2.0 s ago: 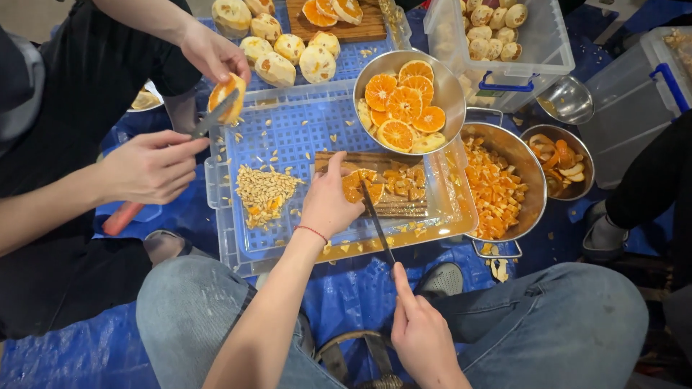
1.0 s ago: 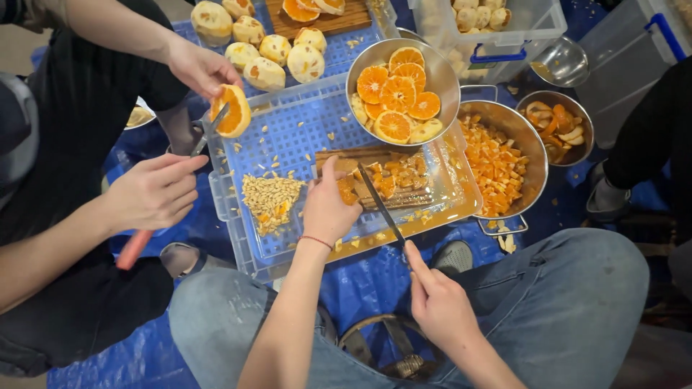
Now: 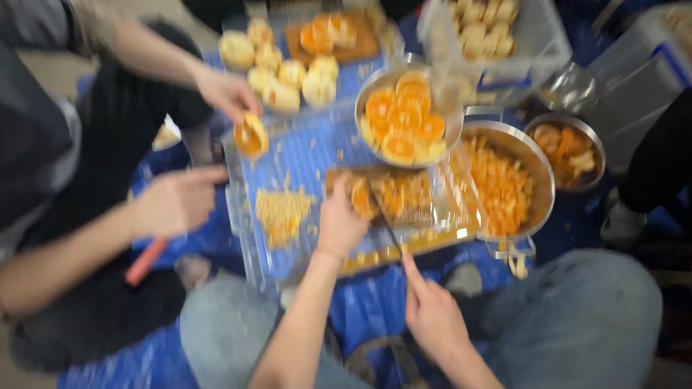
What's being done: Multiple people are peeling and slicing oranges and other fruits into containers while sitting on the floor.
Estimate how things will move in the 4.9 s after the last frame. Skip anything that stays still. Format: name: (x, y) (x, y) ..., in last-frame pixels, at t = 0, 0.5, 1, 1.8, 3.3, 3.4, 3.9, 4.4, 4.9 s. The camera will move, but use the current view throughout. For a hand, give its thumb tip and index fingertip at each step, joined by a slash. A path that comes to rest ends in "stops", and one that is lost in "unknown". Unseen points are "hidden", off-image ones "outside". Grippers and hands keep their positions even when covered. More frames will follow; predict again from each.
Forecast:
knife with dark blade and red handle: (396, 242) (394, 238) (391, 239) (386, 228) (401, 235) (402, 235) (410, 235) (414, 259) (417, 264)
left hand: (360, 215)/(349, 173) (359, 211)/(349, 177) (362, 214)/(344, 163) (365, 213)/(346, 165) (375, 220)/(351, 174) (378, 220)/(358, 182) (371, 218)/(375, 181) (362, 210)/(363, 174) (356, 208)/(357, 173)
right hand: (410, 290)/(406, 253) (412, 288)/(407, 250) (406, 295)/(401, 255) (400, 272)/(395, 236) (414, 279)/(413, 244) (415, 279)/(412, 243) (423, 282)/(420, 247) (434, 316)/(430, 277) (441, 310)/(430, 274)

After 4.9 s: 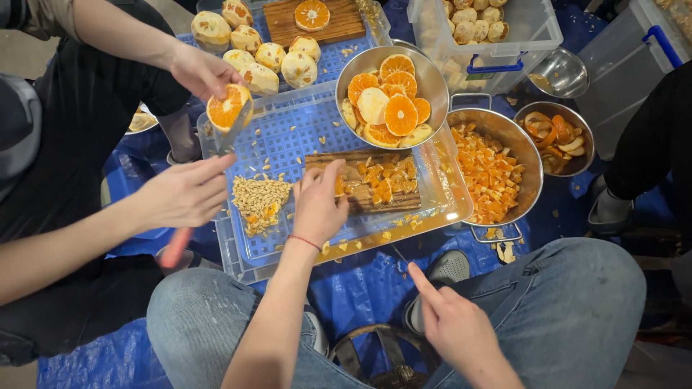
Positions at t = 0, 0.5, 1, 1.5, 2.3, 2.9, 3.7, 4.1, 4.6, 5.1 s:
knife with dark blade and red handle: (402, 257) (395, 268) (400, 252) (401, 255) (392, 241) (377, 230) (360, 222) (387, 231) (448, 233) (425, 229)
peeled orange slice: (339, 185) (334, 177) (332, 178) (334, 178) (339, 181) (342, 180) (343, 181) (358, 183) (369, 190) hidden
left hand: (341, 200)/(341, 163) (319, 199)/(323, 158) (324, 199)/(326, 156) (323, 200)/(327, 156) (336, 203)/(332, 162) (336, 201)/(334, 160) (340, 203)/(331, 159) (351, 203)/(347, 161) (361, 212)/(349, 156) (366, 213)/(360, 158)
right hand: (426, 303)/(415, 267) (427, 311)/(412, 277) (421, 315)/(419, 274) (418, 308)/(411, 271) (415, 298)/(411, 262) (392, 283)/(391, 245) (371, 271)/(370, 235) (402, 285)/(401, 247) (451, 282)/(457, 249) (432, 271)/(433, 235)

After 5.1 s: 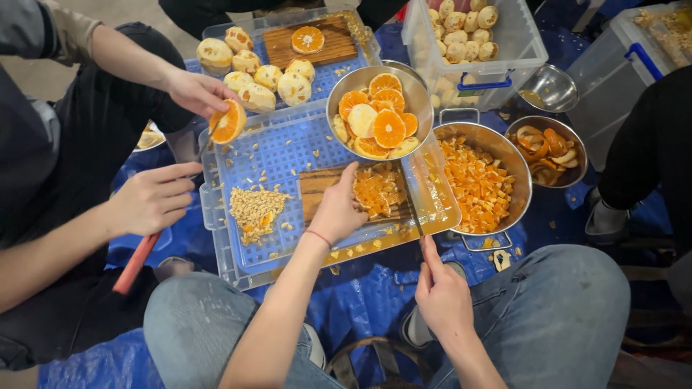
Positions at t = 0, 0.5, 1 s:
knife with dark blade and red handle: (419, 229) (424, 218) (437, 227)
small heap of chopped orange pieces: (378, 191) (380, 183) (393, 190)
left hand: (363, 214)/(356, 163) (368, 215)/(356, 167) (399, 127)/(393, 102)
right hand: (427, 270)/(427, 235) (433, 265)/(435, 233) (446, 274)/(449, 242)

